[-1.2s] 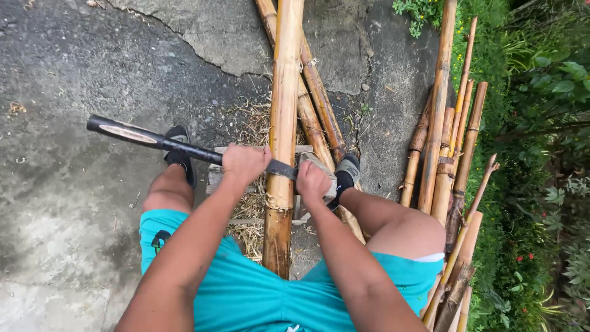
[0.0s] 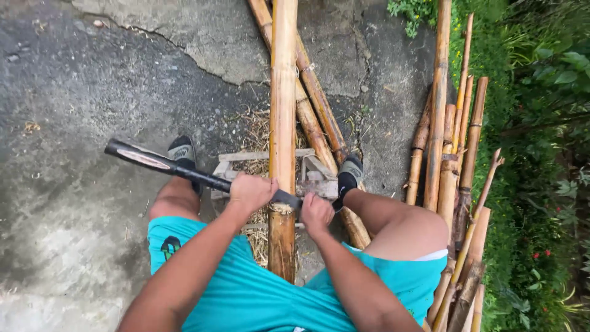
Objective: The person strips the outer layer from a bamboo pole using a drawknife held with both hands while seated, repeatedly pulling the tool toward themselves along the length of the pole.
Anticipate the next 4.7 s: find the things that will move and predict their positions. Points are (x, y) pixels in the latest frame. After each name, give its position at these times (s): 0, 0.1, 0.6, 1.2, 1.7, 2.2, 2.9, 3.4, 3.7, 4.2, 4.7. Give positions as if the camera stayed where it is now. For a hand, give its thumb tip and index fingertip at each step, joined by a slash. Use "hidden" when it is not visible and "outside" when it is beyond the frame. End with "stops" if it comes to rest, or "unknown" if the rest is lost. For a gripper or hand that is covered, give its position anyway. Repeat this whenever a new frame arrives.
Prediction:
long black-handled blade (drawknife): (218, 184) (215, 171) (214, 190) (212, 187) (208, 199) (210, 200) (210, 183) (219, 89) (217, 63) (220, 91) (217, 81)
left hand: (276, 175)/(261, 188) (275, 174)/(261, 188) (273, 179)/(258, 192) (270, 177)/(257, 191) (258, 176)/(250, 191) (257, 178)/(250, 192) (257, 158)/(250, 175) (255, 56)/(254, 76) (253, 31)/(254, 53) (258, 61)/(257, 86) (255, 52)/(255, 78)
right hand: (310, 187)/(311, 198) (310, 185)/(310, 197) (309, 191)/(309, 203) (308, 184)/(310, 196) (300, 174)/(304, 187) (300, 182)/(305, 192) (300, 156)/(306, 169) (299, 45)/(308, 65) (300, 21)/(307, 42) (304, 58)/(310, 76) (302, 50)/(310, 68)

